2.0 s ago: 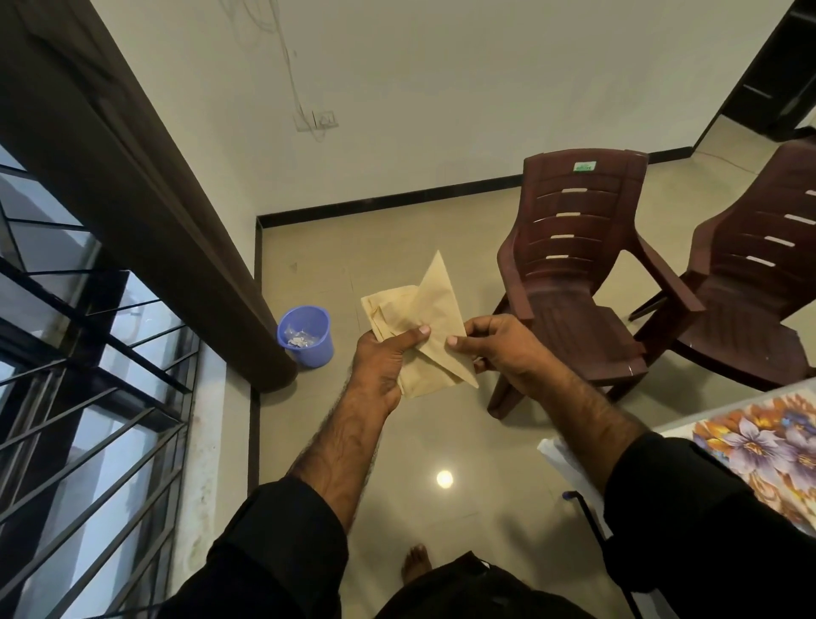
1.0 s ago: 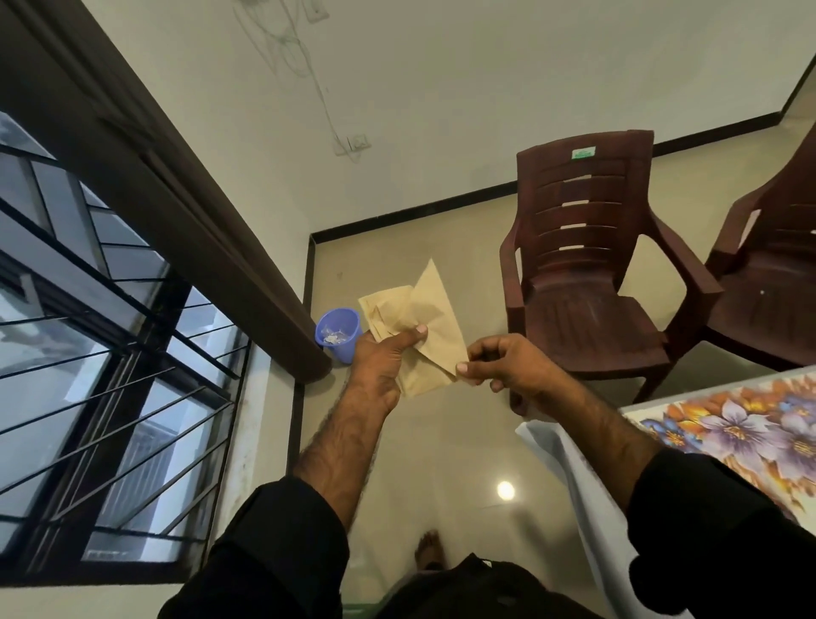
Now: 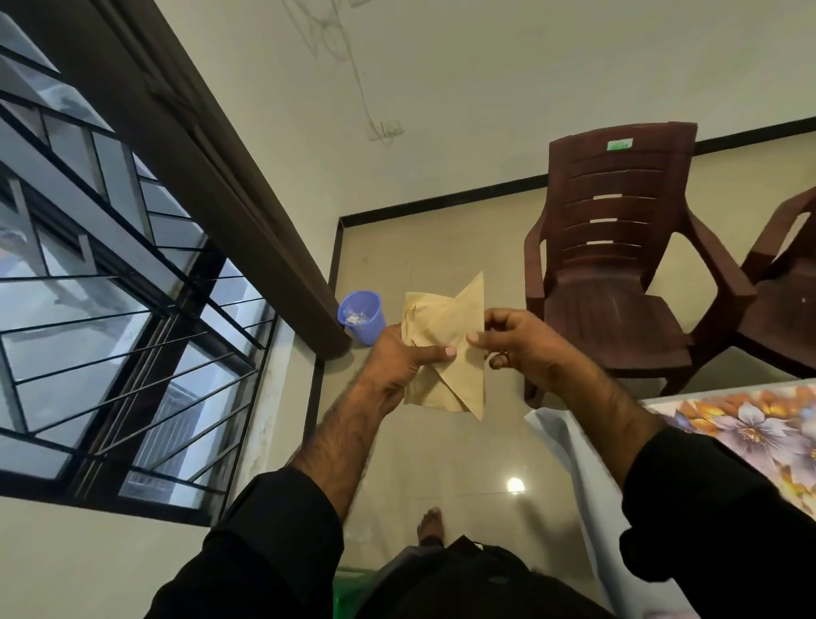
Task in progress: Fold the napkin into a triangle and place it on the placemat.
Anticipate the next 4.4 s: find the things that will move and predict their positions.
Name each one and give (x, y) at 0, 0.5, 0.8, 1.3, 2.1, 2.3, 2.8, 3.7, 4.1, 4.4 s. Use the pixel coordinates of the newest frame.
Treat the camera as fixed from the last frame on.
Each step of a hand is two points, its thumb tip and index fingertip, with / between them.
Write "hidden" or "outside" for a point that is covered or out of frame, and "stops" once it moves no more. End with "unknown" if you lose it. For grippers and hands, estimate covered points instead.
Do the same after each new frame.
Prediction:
beige paper napkin: (463, 348) (466, 344) (458, 317) (475, 300) (457, 255) (464, 249) (525, 323) (611, 496) stops
stack of beige paper napkins: (426, 334) (428, 334) (420, 317) (435, 300) (434, 292) (437, 289) (479, 335) (557, 418) (559, 411) (566, 413)
left hand: (455, 357)/(445, 332) (460, 356)/(447, 331) (452, 330)/(434, 308) (468, 315)/(453, 295) (449, 274)/(445, 265) (447, 275)/(448, 263) (491, 322)/(505, 308) (581, 404)/(575, 400) (581, 396)/(574, 392) (590, 398)/(583, 394)
right hand: (470, 339)/(466, 333) (481, 313)/(477, 327) (476, 380)/(476, 379) (492, 347)/(493, 351) (488, 261)/(487, 263) (489, 247)/(489, 245) (554, 321)/(557, 320) (622, 517)/(632, 526) (636, 516)/(641, 527) (633, 527)/(629, 535)

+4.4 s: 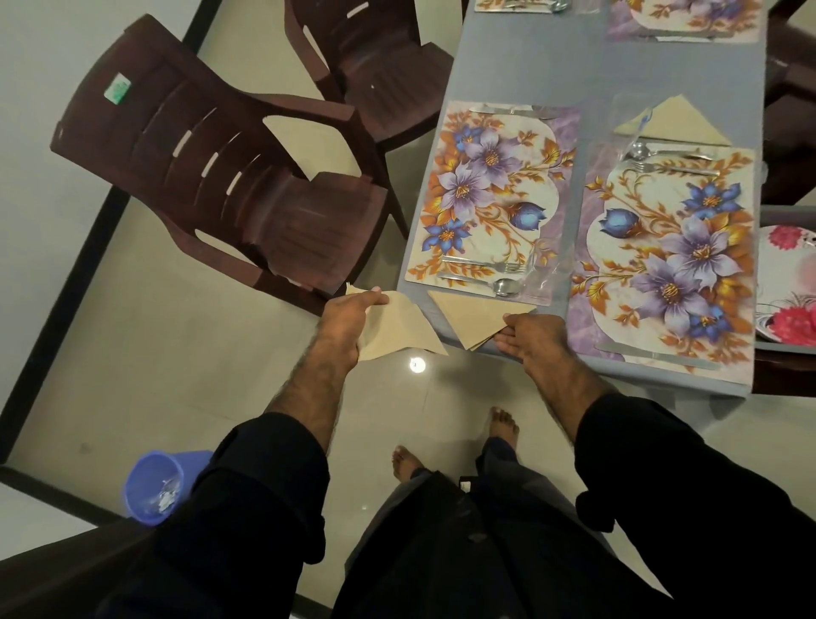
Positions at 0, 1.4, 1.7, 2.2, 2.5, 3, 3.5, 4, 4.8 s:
beige paper napkin: (474, 316) (471, 306) (461, 308) (450, 311) (450, 309) (481, 308) (500, 307) (471, 303) hidden
stack of beige paper napkins: (395, 325) (352, 336) (335, 341) (309, 342) (325, 335) (344, 323) (353, 326) (307, 332) (74, 343)
left hand: (390, 296)/(383, 299) (346, 306)/(340, 309) (329, 312)/(324, 312) (303, 315)/(300, 316) (323, 307)/(319, 304) (339, 292)/(333, 294) (344, 291)/(334, 300) (291, 319)/(276, 288) (48, 351)/(58, 341)
right hand: (503, 320)/(506, 326) (434, 326)/(463, 303) (422, 325)/(458, 298) (448, 319)/(500, 306) (444, 318)/(487, 303) (421, 322)/(442, 286) (426, 329)/(434, 286) (323, 284)/(330, 311) (74, 317)/(79, 316)

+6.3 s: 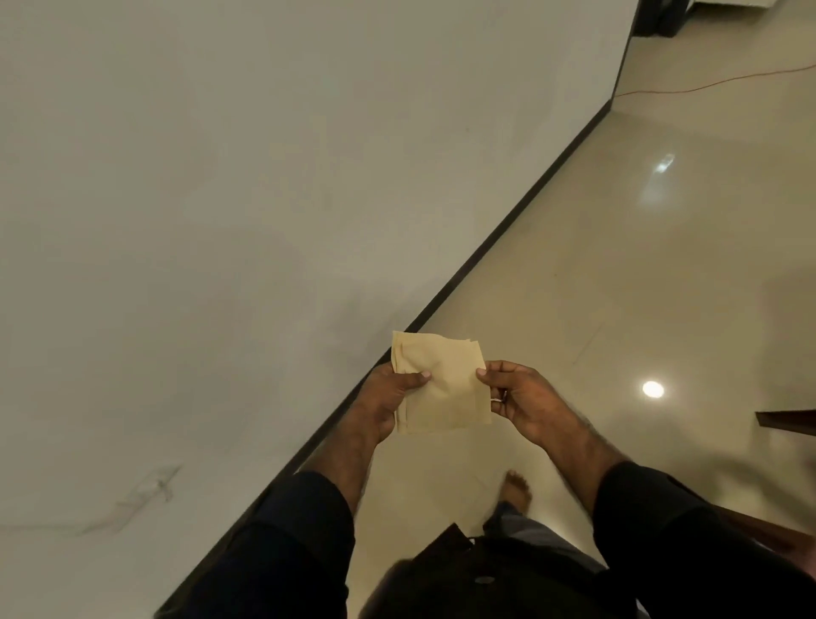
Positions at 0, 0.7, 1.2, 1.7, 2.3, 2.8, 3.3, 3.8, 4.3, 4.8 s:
stack of beige paper napkins: (441, 382) (538, 185) (674, 128) outside outside outside outside outside hidden hidden
left hand: (433, 376)/(428, 365) (531, 180)/(533, 180) (669, 121)/(669, 120) outside outside outside outside outside unknown
right hand: (473, 377)/(470, 376) (560, 186)/(562, 188) (699, 131)/(698, 135) outside outside outside outside outside unknown

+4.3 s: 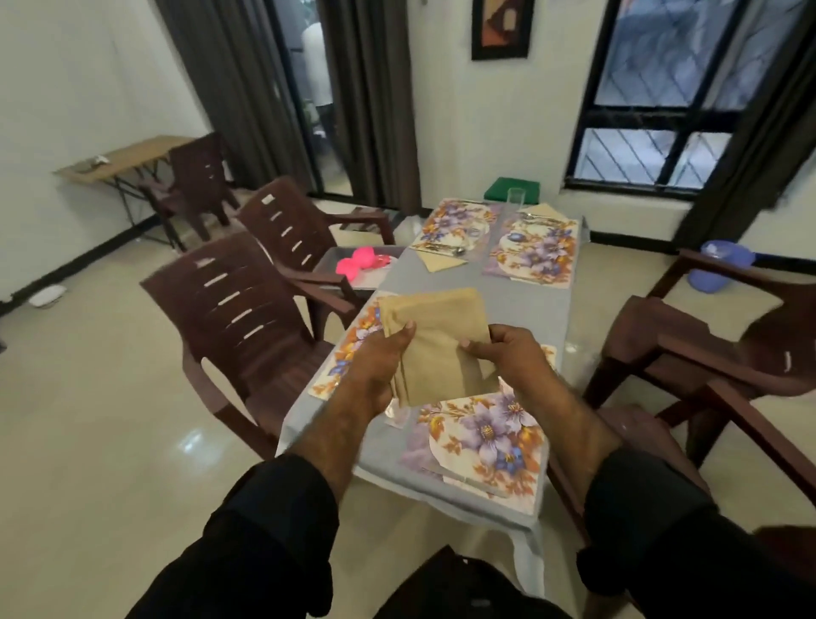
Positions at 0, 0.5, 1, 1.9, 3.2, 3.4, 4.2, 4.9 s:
stack of beige paper napkins: (437, 346) (462, 321) (506, 237) (583, 19) (545, 181) (542, 186) (534, 279) (526, 330)
beige paper napkin: hidden hidden hidden hidden (596, 126) (585, 137) (545, 236) (538, 297)
left hand: (415, 326)/(421, 328) (431, 297)/(443, 306) (470, 211)/(477, 222) outside (517, 112)/(547, 123) (519, 128)/(550, 134) (490, 219)/(518, 224) (486, 290)/(528, 287)
right hand: (462, 347)/(464, 345) (488, 327)/(494, 320) (531, 217)/(535, 203) outside (632, 85)/(609, 97) (611, 113)/(596, 125) (590, 214)/(590, 197) (570, 281)/(583, 265)

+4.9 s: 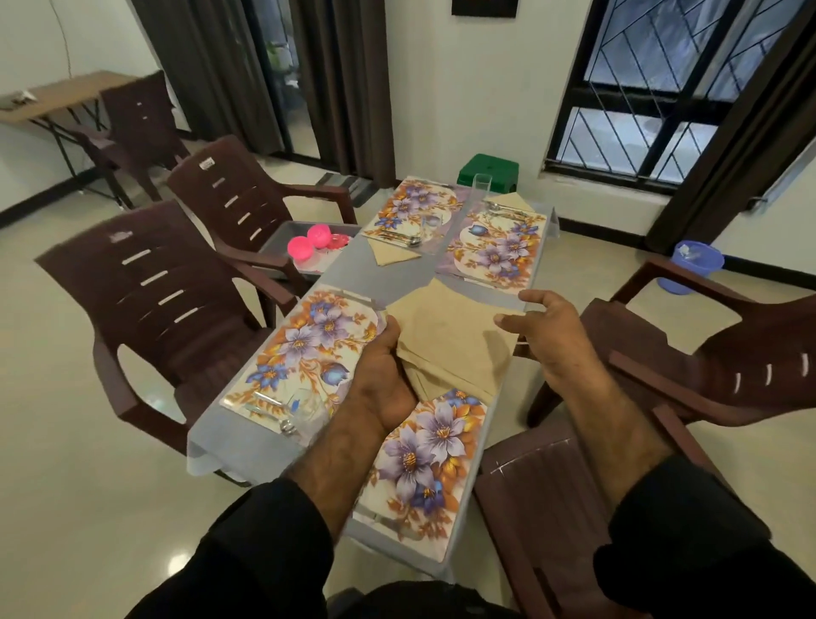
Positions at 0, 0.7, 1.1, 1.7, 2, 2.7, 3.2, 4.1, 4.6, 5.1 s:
stack of beige paper napkins: (435, 378) (429, 366) (443, 358) (421, 372) (415, 379) (409, 337) (421, 352) (415, 347) (407, 340) (417, 397)
beige paper napkin: (455, 334) (451, 330) (475, 323) (452, 329) (421, 332) (447, 360) (455, 367) (459, 379) (452, 374) (457, 364)
left hand: (396, 323)/(439, 327) (396, 307)/(430, 310) (409, 309)/(445, 316) (393, 322)/(429, 326) (391, 318)/(430, 329) (409, 327)/(434, 339) (421, 327)/(440, 338) (442, 362)/(440, 349) (433, 364)/(432, 350) (439, 368)/(440, 357)
right hand: (494, 318)/(514, 296) (482, 315)/(481, 325) (495, 295)/(491, 300) (475, 330)/(477, 316) (429, 368)/(432, 359) (473, 335)/(468, 356) (468, 321)/(463, 342) (457, 340)/(457, 333) (451, 353)/(461, 326) (453, 331)/(461, 312)

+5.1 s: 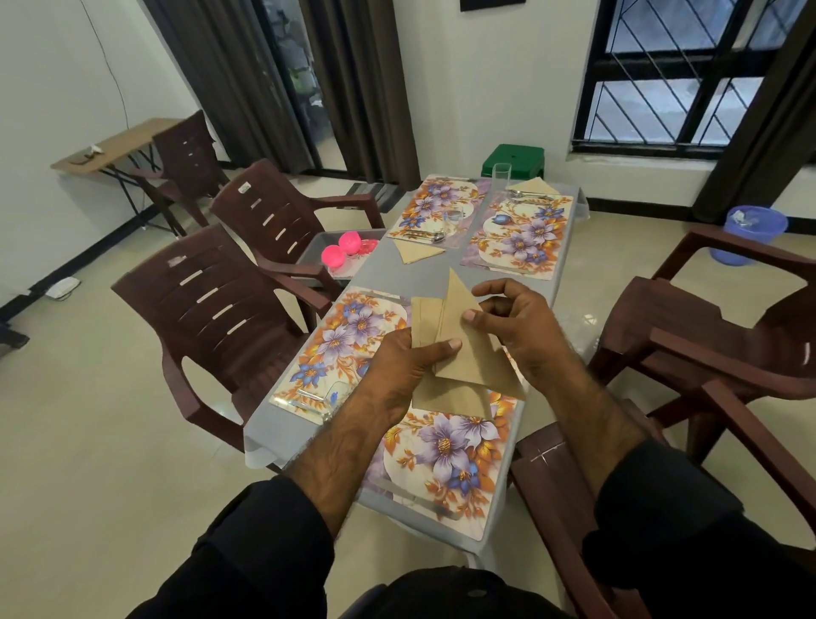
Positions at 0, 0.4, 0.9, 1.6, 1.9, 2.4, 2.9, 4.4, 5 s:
stack of beige paper napkins: (436, 375) (429, 369) (434, 361) (411, 340) (420, 341) (424, 348) (439, 381) (392, 343) (353, 354)
beige paper napkin: (472, 342) (455, 328) (464, 326) (444, 311) (453, 313) (453, 318) (478, 361) (426, 309) (382, 317)
left hand: (454, 347)/(456, 337) (443, 329)/(441, 322) (449, 321)/(447, 316) (427, 303)/(421, 299) (434, 305)/(429, 301) (435, 311)/(431, 304) (462, 351)/(463, 344) (407, 309)/(405, 303) (363, 320)/(365, 316)
right hand: (465, 311)/(472, 293) (482, 351)/(487, 324) (481, 343)/(486, 311) (472, 346)/(474, 319) (462, 311)/(466, 294) (461, 326)/(464, 310) (484, 275)/(479, 267) (444, 313)/(441, 308) (390, 317)/(390, 309)

